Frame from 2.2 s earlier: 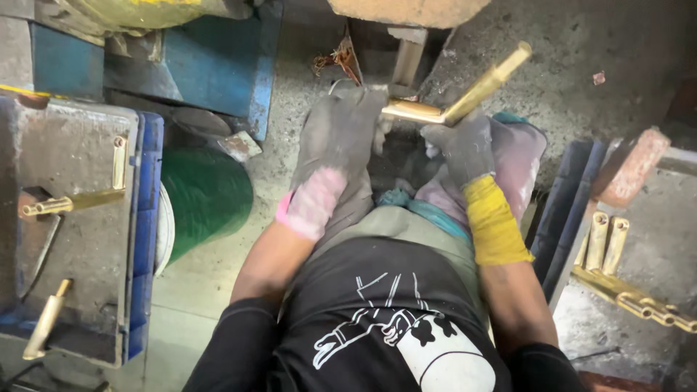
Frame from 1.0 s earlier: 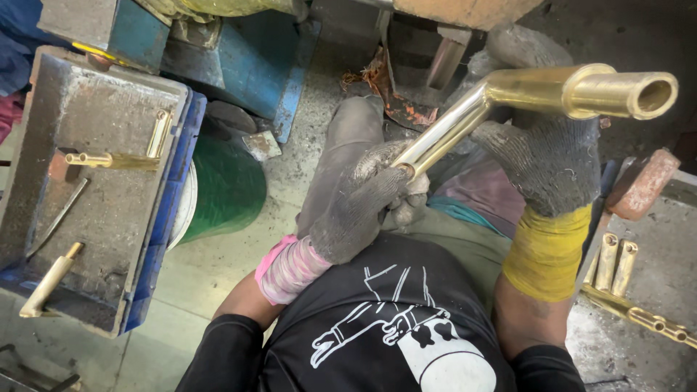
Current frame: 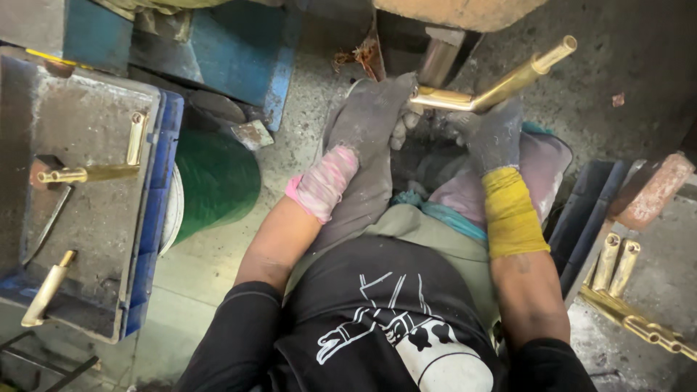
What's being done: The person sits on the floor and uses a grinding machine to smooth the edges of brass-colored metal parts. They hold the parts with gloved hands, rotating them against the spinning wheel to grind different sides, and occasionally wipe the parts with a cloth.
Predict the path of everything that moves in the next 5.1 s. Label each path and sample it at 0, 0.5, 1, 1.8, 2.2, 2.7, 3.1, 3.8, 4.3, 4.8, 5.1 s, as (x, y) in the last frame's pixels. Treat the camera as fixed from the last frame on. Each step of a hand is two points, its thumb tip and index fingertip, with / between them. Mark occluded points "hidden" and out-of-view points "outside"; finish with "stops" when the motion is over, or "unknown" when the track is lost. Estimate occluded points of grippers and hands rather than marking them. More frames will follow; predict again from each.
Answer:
bent brass spout: (485, 100) (470, 87) (469, 86) (480, 81) (453, 72) (457, 67) (460, 72) (480, 101) (483, 110) (457, 111) (443, 126)
left hand: (408, 78)/(416, 104) (402, 73)/(414, 83) (407, 79)/(411, 86) (415, 69)/(431, 67) (394, 52)/(407, 55) (395, 45)/(406, 60) (411, 58)/(422, 68) (418, 71)/(432, 81) (386, 168)/(407, 152) (328, 191)/(341, 167) (352, 237)/(296, 217)
right hand: (451, 115)/(480, 103) (440, 99)/(452, 98) (433, 103)/(448, 100) (454, 96)/(477, 72) (423, 74)/(453, 55) (427, 69)/(452, 59) (433, 77)/(465, 49) (451, 112)/(464, 103) (455, 139)/(488, 118) (420, 152)/(455, 97) (391, 191)/(430, 105)

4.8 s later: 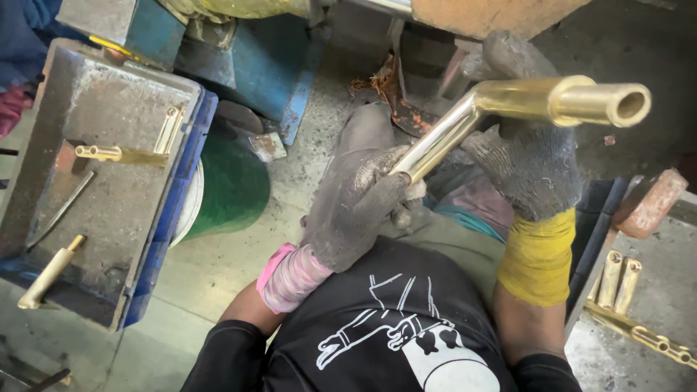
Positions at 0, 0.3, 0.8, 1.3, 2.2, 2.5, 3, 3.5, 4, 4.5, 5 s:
bent brass spout: (495, 96) (488, 101) (470, 105) (447, 106) (433, 113) (430, 117) (478, 111) (500, 112) (474, 98) (480, 90) (474, 86)
left hand: (375, 162)/(383, 148) (387, 215)/(334, 196) (343, 208)/(302, 208) (312, 197)/(279, 216) (274, 220)/(305, 236) (331, 182)/(343, 168) (389, 98)/(399, 101) (434, 85)/(443, 97) (415, 78)/(424, 89) (428, 79)/(438, 78) (420, 65)/(429, 74)
right hand: (459, 133)/(492, 87) (445, 148)/(481, 77) (411, 157)/(454, 69) (399, 137)/(415, 87) (407, 147)/(427, 118) (411, 153)/(431, 124) (453, 131)/(479, 111) (474, 131)/(501, 113) (451, 112)/(467, 106) (456, 105)/(479, 83) (443, 97)/(466, 83)

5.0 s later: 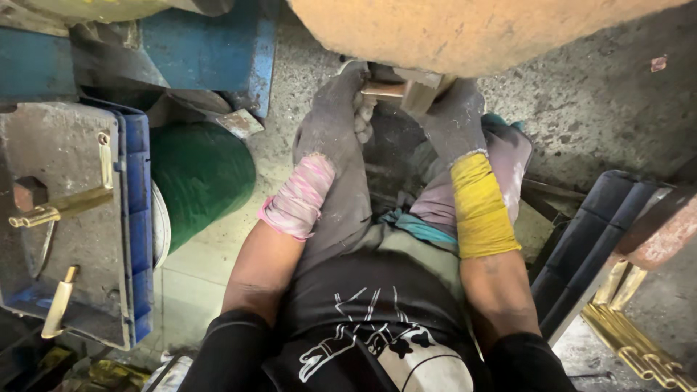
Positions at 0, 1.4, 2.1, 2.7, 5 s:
bent brass spout: (438, 87) (482, 105) (433, 133) (316, 126) (74, 157)
left hand: (355, 75)/(369, 85) (367, 129)/(379, 149) (225, 262)/(247, 231) (131, 339)/(105, 305) unknown
right hand: (401, 97)/(432, 70) (429, 158)/(449, 140) (291, 328)/(318, 251) (206, 254)/(197, 237) (196, 250)/(181, 227)

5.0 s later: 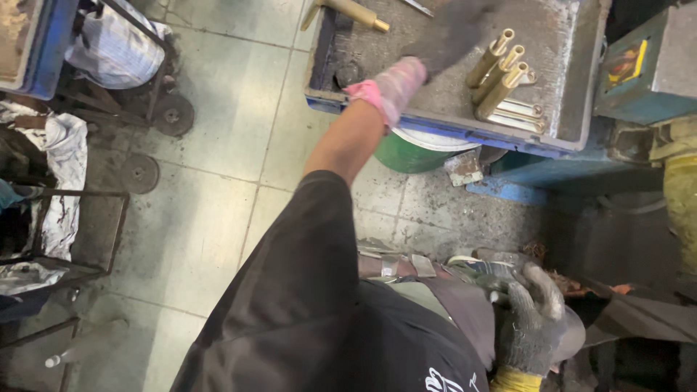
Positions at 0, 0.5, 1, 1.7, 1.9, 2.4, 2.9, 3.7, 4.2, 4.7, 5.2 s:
dull bent brass spout: (346, 9) (329, 14) (304, 20) (560, 357) outside outside outside outside outside outside outside
right hand: (513, 288)/(530, 273) (506, 287)/(512, 276) (515, 286)/(516, 279) outside outside outside outside outside outside outside outside

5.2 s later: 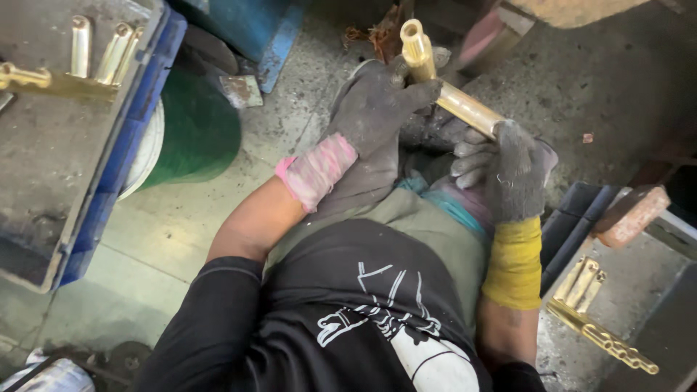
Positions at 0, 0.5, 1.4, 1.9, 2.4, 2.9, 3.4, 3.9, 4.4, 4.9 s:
dull bent brass spout: (436, 87) (455, 54) (457, 32) (449, 36) (452, 74) (475, 134) (468, 162) (435, 170) (100, 184) outside
left hand: (426, 96)/(424, 82) (438, 62)/(456, 39) (461, 18)/(465, 24) (440, 31)/(446, 17) (439, 70)/(450, 35) (461, 112)/(476, 56) (470, 154)/(495, 86) (445, 174)/(458, 106) (172, 145)/(123, 126) outside
right hand: (507, 124)/(474, 139) (521, 83)/(485, 109) (523, 61)/(487, 75) (514, 60)/(468, 85) (432, 180)/(421, 149) (417, 233)/(430, 183) (414, 247)/(425, 193) (414, 246)/(416, 196) (411, 193)/(399, 166) (369, 159)/(362, 143)

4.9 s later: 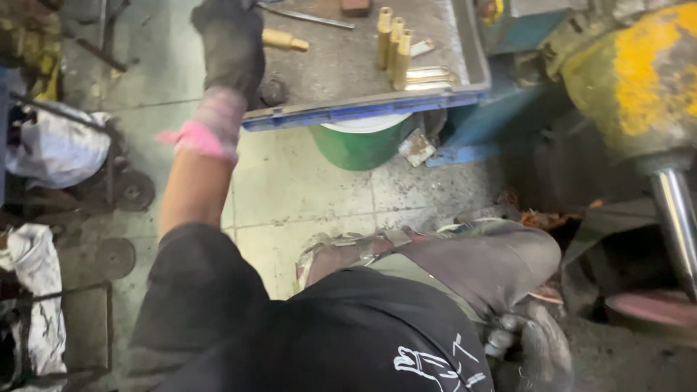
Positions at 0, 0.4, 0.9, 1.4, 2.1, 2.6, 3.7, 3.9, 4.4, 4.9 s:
dull bent brass spout: (272, 38) (245, 45) stops
bent brass spout: hidden hidden hidden hidden hidden outside outside outside outside (556, 373)
left hand: (258, 15)/(256, 18) (256, 37)/(258, 30) (289, 62)/(299, 56) (509, 223)/(509, 215) (528, 312)/(546, 311) (530, 308)/(557, 309) outside (586, 382)/(602, 386) outside (617, 380)/(626, 366)
right hand: (531, 307)/(532, 292) (522, 262)/(523, 253) (522, 271)/(522, 266) (537, 284)/(534, 281) outside outside outside outside outside/(627, 389) (554, 342)/(565, 340)

